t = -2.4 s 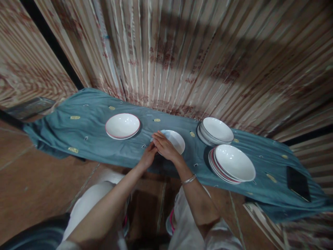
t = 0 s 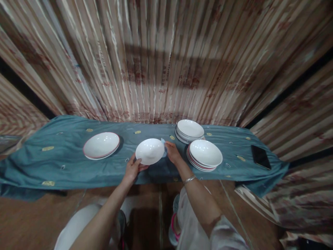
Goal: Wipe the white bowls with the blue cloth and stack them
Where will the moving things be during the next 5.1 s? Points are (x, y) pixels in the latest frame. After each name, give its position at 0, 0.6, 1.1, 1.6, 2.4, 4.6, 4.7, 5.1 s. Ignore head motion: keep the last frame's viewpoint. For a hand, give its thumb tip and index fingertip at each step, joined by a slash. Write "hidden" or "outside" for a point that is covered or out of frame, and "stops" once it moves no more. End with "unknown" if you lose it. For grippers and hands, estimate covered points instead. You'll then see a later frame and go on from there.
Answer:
light blue cloth: (164, 144) (161, 154) (160, 154) (182, 140) (225, 140) (152, 149) (146, 148) (129, 149)
white bowl with small red markings: (150, 151) (152, 148) (150, 145) (162, 140) (206, 144) (207, 151) stops
left hand: (143, 159)/(139, 151) (146, 158)/(146, 150) (146, 156)/(146, 148) (154, 152)/(156, 146) (196, 147)/(189, 138) unknown
right hand: (163, 142)/(161, 145) (163, 140)/(154, 143) (160, 147)/(158, 151) (186, 139)/(183, 142) (221, 141)/(219, 138) (154, 153)/(148, 145) (146, 152)/(142, 146) (128, 152)/(125, 148)

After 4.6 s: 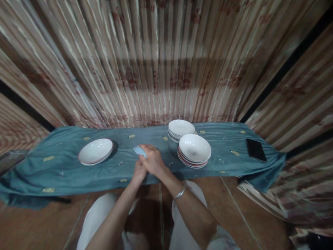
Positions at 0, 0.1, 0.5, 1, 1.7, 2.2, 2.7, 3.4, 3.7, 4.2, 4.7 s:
light blue cloth: (140, 151) (135, 151) (120, 153) (114, 154) (114, 154) (129, 150) (152, 150) (145, 149) (138, 152) (134, 155) (134, 147)
red-rimmed white bowl with red flower: (96, 151) (96, 151) (96, 151) (96, 152) (95, 153) (105, 148) (135, 151) (138, 153) (139, 154) (141, 153) (142, 153)
right hand: (141, 154)/(136, 147) (135, 154)/(131, 149) (119, 156)/(117, 153) (113, 157)/(110, 153) (112, 156)/(112, 156) (127, 139)/(126, 146) (150, 148)/(149, 151) (144, 150)/(145, 142) (142, 153)/(139, 147) (137, 161)/(132, 159) (136, 154)/(131, 148)

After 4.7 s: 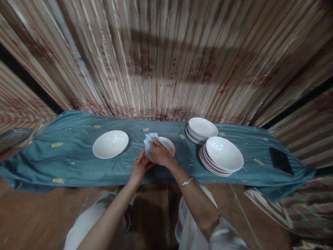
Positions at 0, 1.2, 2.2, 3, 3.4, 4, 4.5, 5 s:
light blue cloth: (151, 142) (151, 150) (163, 150) (147, 151) (149, 142) (166, 141) (166, 149) (158, 152)
right hand: (153, 150)/(147, 143) (153, 157)/(150, 159) (166, 153)/(167, 157) (150, 154)/(142, 152) (149, 146)/(145, 145) (167, 141)/(165, 140) (172, 151)/(171, 153) (159, 159)/(155, 156)

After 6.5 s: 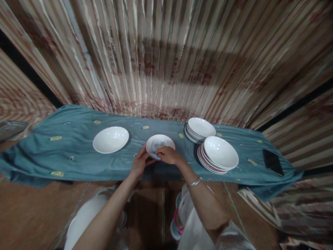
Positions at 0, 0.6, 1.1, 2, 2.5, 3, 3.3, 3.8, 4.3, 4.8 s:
light blue cloth: (157, 149) (146, 143) (151, 158) (170, 148) (166, 137) (153, 137) (147, 143) (161, 148) (152, 145) (166, 155)
left hand: (151, 152)/(149, 144) (141, 147)/(148, 146) (144, 146)/(149, 144) (151, 150)/(148, 143) stops
right hand: (158, 154)/(154, 156) (147, 147)/(142, 142) (156, 161)/(148, 162) (176, 150)/(170, 149) (168, 141)/(165, 141) (153, 145)/(150, 139) (149, 150)/(143, 147) (162, 153)/(162, 155) (154, 151)/(149, 147) (165, 151)/(161, 151)

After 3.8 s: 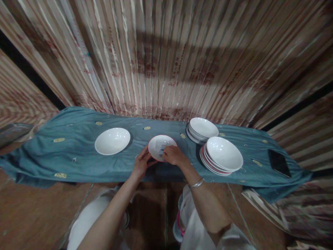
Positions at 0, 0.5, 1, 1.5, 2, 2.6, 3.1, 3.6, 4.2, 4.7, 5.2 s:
light blue cloth: (163, 149) (153, 146) (168, 156) (174, 147) (177, 143) (165, 138) (157, 137) (162, 134) (163, 134) (159, 137) (163, 135)
red-rimmed white bowl with red flower: (162, 149) (162, 148) (162, 148) (162, 148) (162, 146) (160, 144) (157, 145) (154, 146) (157, 145) stops
left hand: (152, 153)/(150, 145) (152, 153)/(150, 146) (152, 152)/(147, 143) (166, 162)/(168, 156) (166, 159)/(169, 160) (156, 145)/(156, 145) unknown
right hand: (164, 154)/(164, 156) (156, 151)/(150, 148) (167, 152)/(163, 152) (176, 143)/(176, 145) (180, 139)/(182, 141) (166, 143)/(165, 135) (151, 146)/(149, 135) (163, 137)/(159, 131) (165, 140)/(161, 131) (153, 147)/(149, 137) (165, 137)/(163, 130)

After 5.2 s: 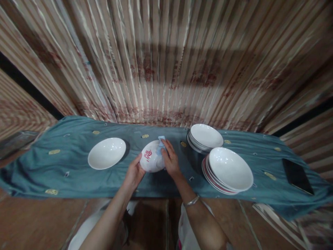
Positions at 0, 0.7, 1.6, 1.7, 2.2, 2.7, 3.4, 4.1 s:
light blue cloth: (161, 146) (167, 146) (158, 148) (159, 146) (168, 157) (168, 155) (147, 156) (156, 157)
red-rimmed white bowl with red flower: (153, 156) (157, 158) (154, 159) (154, 158) (155, 156) (154, 157) (147, 165) (145, 162)
left hand: (143, 153)/(148, 150) (146, 154)/(149, 155) (145, 154)/(148, 153) (145, 153)/(149, 151) (143, 153)/(146, 152) (144, 156)/(144, 155) (142, 164)/(144, 161) (137, 160)/(139, 160)
right hand: (163, 149)/(161, 140) (169, 149)/(166, 141) (154, 159)/(150, 148) (159, 155)/(156, 143) (169, 149)/(166, 144) (166, 147)/(165, 142) (143, 169)/(137, 157) (157, 151)/(155, 145)

